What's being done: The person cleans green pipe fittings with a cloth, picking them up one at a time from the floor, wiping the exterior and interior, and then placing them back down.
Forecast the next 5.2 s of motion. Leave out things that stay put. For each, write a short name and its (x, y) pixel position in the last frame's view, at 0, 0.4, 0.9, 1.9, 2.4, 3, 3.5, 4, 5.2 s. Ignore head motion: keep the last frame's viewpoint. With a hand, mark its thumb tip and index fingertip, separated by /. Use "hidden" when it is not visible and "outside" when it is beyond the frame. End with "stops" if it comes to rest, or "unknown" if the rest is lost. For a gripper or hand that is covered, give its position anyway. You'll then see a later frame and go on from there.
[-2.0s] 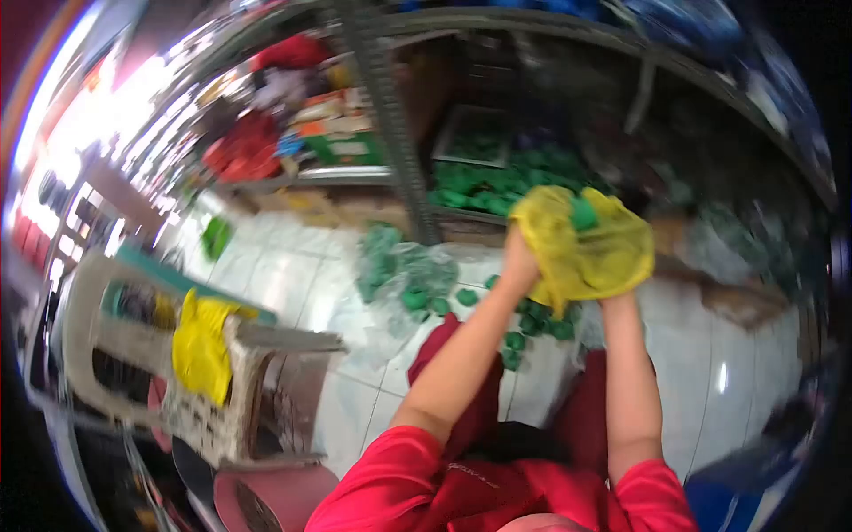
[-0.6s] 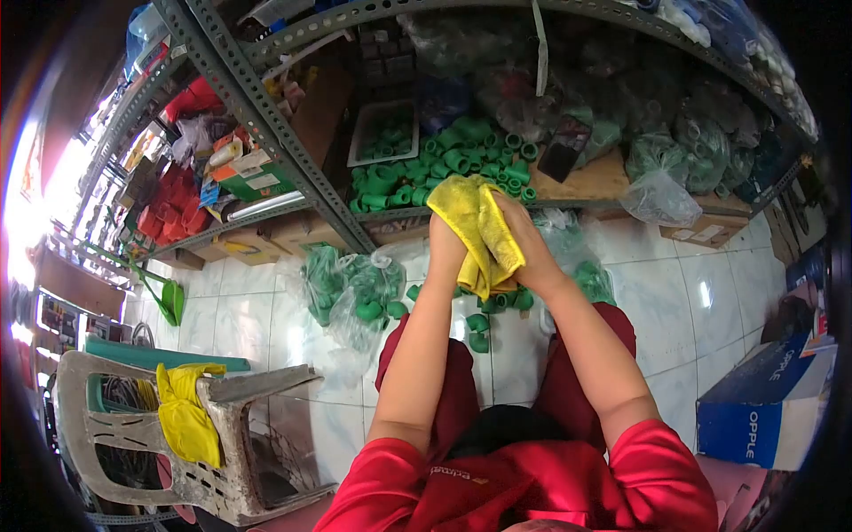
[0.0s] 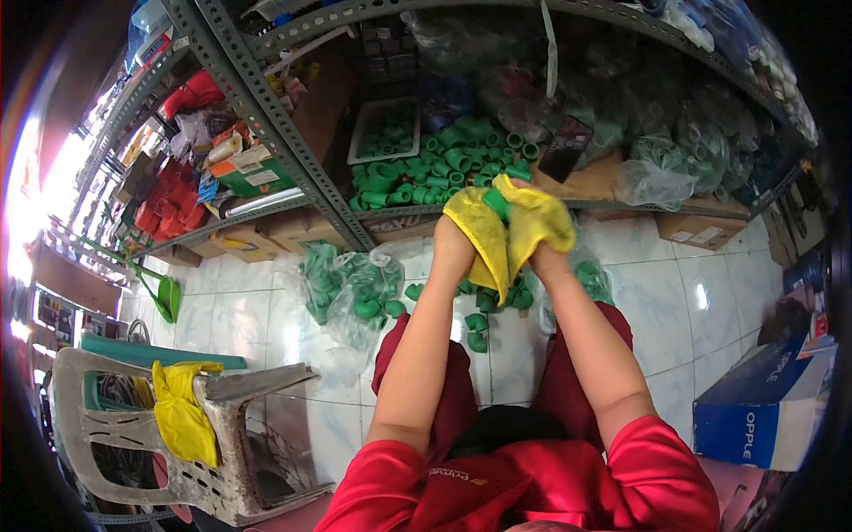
yellow cleaning cloth: (509, 231) (511, 226) (513, 227) (513, 229) (499, 241) (523, 238) (526, 233) (524, 223) (494, 294)
green elbow pipe fitting: (498, 201) (498, 199) (517, 205) (523, 208) (528, 207) (516, 205) (498, 191) (460, 199) (486, 218)
left hand: (486, 216)/(481, 199) (482, 213)/(480, 202) (500, 217)/(492, 201) (515, 217)/(506, 200) (485, 226)/(489, 212) (481, 216)/(471, 176) (490, 201)/(492, 178) (426, 184)/(470, 179) (490, 202)/(488, 208)
right hand: (525, 209)/(524, 188) (510, 234)/(516, 201) (537, 189)/(525, 184) (535, 208)/(537, 193) (565, 195)/(549, 184) (561, 185)/(543, 179) (559, 187)/(534, 181) (561, 186)/(538, 177) (489, 241)/(482, 241)

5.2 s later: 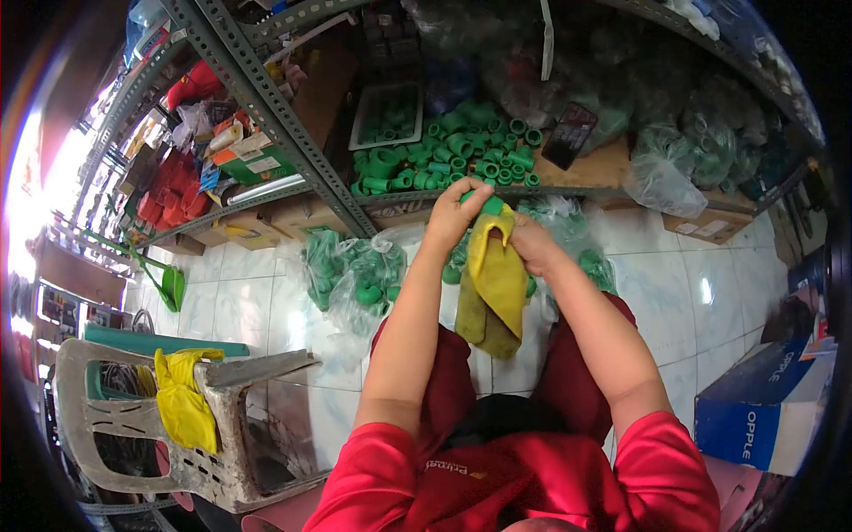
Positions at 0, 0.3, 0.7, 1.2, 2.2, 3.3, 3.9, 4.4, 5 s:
yellow cleaning cloth: (493, 279) (493, 267) (494, 260) (496, 250) (493, 248) (495, 253) (479, 258) (486, 282) (501, 279)
green elbow pipe fitting: (485, 202) (476, 211) (487, 188) (476, 204) (484, 196) (460, 199) (473, 202) (481, 195) (482, 201)
left hand: (488, 186)/(487, 192) (464, 187)/(470, 208) (479, 193)/(479, 171) (457, 182)/(467, 205) (473, 191)/(477, 183) (445, 181)/(458, 188) (463, 180)/(469, 177) (463, 184)/(470, 180) (468, 185)/(478, 196)
right hand: (488, 226)/(481, 225) (495, 235)/(487, 222) (492, 223)/(484, 213) (498, 227)/(490, 212) (490, 231)/(482, 217) (499, 219)/(499, 194) (480, 247)/(474, 220) (490, 230)/(482, 209) (492, 240)/(484, 221)

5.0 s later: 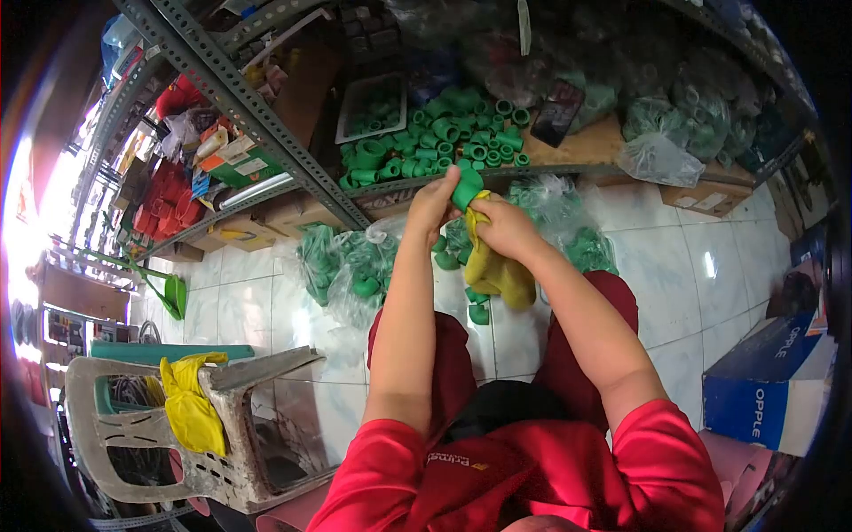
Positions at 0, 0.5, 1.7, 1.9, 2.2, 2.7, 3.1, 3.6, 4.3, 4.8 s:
yellow cleaning cloth: (493, 263) (476, 260) (562, 163) (553, 176) (490, 211) (495, 207) (523, 192) (512, 205) (516, 194) (528, 177)
green elbow pipe fitting: (467, 185) (468, 169) (417, 154) (435, 153) (468, 157) (478, 157) (473, 159) (483, 173) hidden hidden
left hand: (452, 169)/(463, 180) (444, 168)/(453, 153) (383, 159)/(415, 148) (400, 157)/(428, 146) (462, 169)/(462, 149) (476, 177)/(469, 150) (463, 171)/(464, 145) (471, 173)/(463, 164) (498, 182)/(498, 171) (485, 164)/(514, 166)
right hand: (480, 224)/(471, 204) (483, 212)/(467, 194) (628, 143)/(595, 121) (607, 137)/(572, 117) (501, 171)/(498, 153) (510, 161)/(495, 149) (558, 146)/(526, 135) (515, 162)/(500, 150) (527, 158)/(521, 149) (591, 136)/(565, 122)

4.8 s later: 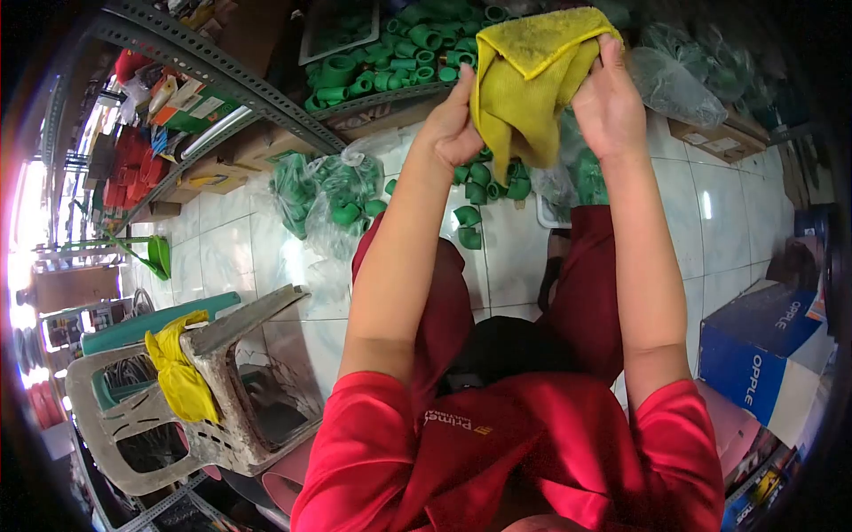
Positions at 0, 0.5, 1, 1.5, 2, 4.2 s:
yellow cleaning cloth: (530, 82) (597, 118) (597, 113) (486, 115) (433, 112) (414, 107)
left hand: (472, 68)/(509, 72) (452, 152)/(444, 153) (498, 121)/(481, 112) (494, 111)/(473, 89) (398, 66)/(409, 61) (446, 80)/(441, 83)
right hand: (616, 40)/(579, 21) (679, 69)/(672, 57) (648, 60)/(641, 54) (538, 53)/(524, 22) (444, 130)/(433, 77) (444, 90)/(451, 101)

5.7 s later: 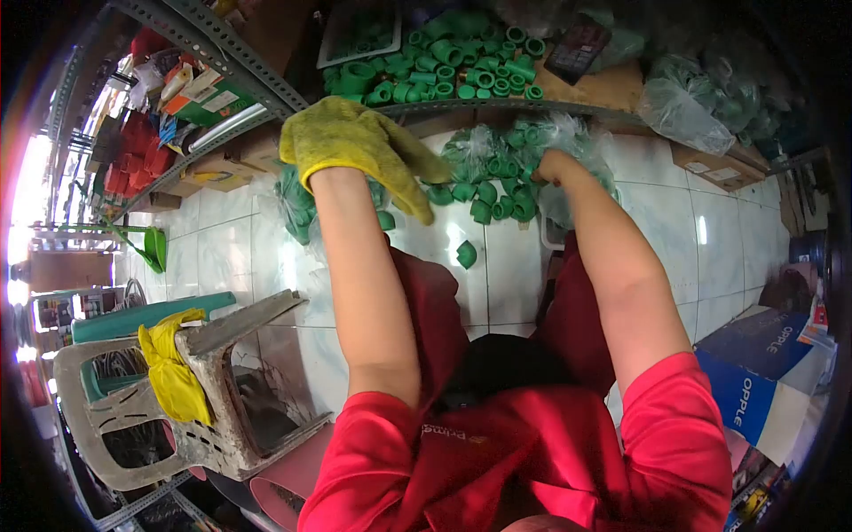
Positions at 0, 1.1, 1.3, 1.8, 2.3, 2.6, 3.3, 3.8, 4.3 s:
yellow cleaning cloth: (353, 149) (273, 178) (274, 184) (265, 182) (285, 171) (299, 167) (473, 141) (472, 128) (465, 135)
green elbow pipe fitting: (404, 200) (404, 200) (396, 197) (413, 249) (428, 245) (437, 243) (510, 125) (509, 115) (508, 104)
left hand: (367, 120)/(356, 123) (292, 161)/(274, 156) (283, 167)/(267, 164) (285, 160)/(271, 157) (300, 151)/(285, 148) (310, 145)/(299, 143) (497, 108)/(492, 93) (497, 108)/(482, 85) (477, 108)/(483, 95)
right hand: (532, 176)/(541, 163) (434, 220)/(431, 218) (404, 206)/(397, 200) (428, 215)/(424, 211) (418, 258)/(419, 255) (438, 231)/(444, 231) (514, 105)/(516, 129) (512, 104)/(523, 121) (520, 86)/(512, 115)

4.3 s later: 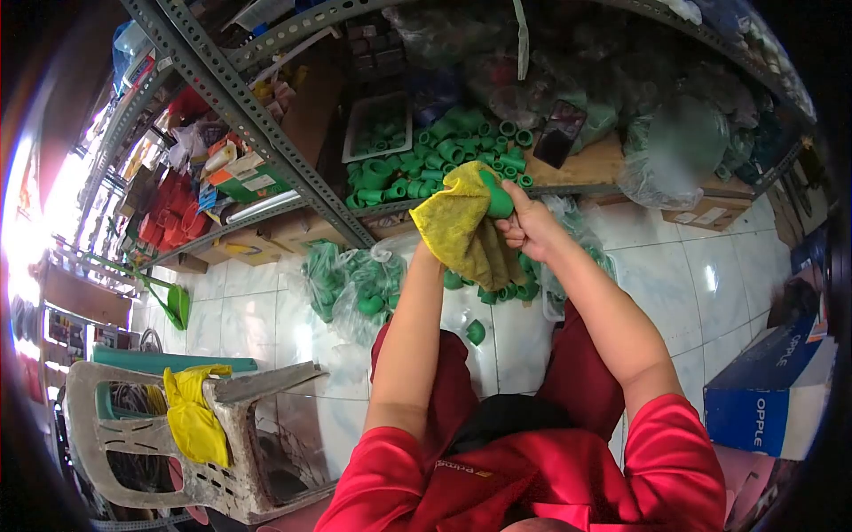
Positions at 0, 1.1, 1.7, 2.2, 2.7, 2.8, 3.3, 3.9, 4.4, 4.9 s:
yellow cleaning cloth: (465, 226) (467, 234) (464, 217) (455, 229) (460, 224) (459, 228) (483, 226) (478, 237) (479, 217) (485, 244)
green elbow pipe fitting: (497, 198) (481, 185) (485, 183) (483, 190) (483, 197) (475, 210) (491, 188) (492, 198) (495, 186) (477, 200)
left hand: (472, 203)/(477, 192) (456, 186)/(471, 182) (460, 184)/(463, 176) (457, 185)/(466, 176) (461, 186)/(476, 181) (449, 180)/(468, 178) (479, 194)/(481, 192) (469, 197)/(481, 194) (473, 188)/(474, 177) (455, 185)/(475, 186)
right hand: (502, 184)/(498, 207) (491, 197)/(499, 178) (487, 212)/(486, 171) (505, 178)/(491, 175) (498, 199)/(493, 187) (490, 215)/(486, 194) (509, 175)/(498, 185) (497, 216)/(491, 184) (503, 185)/(497, 195) (492, 213)/(474, 182)

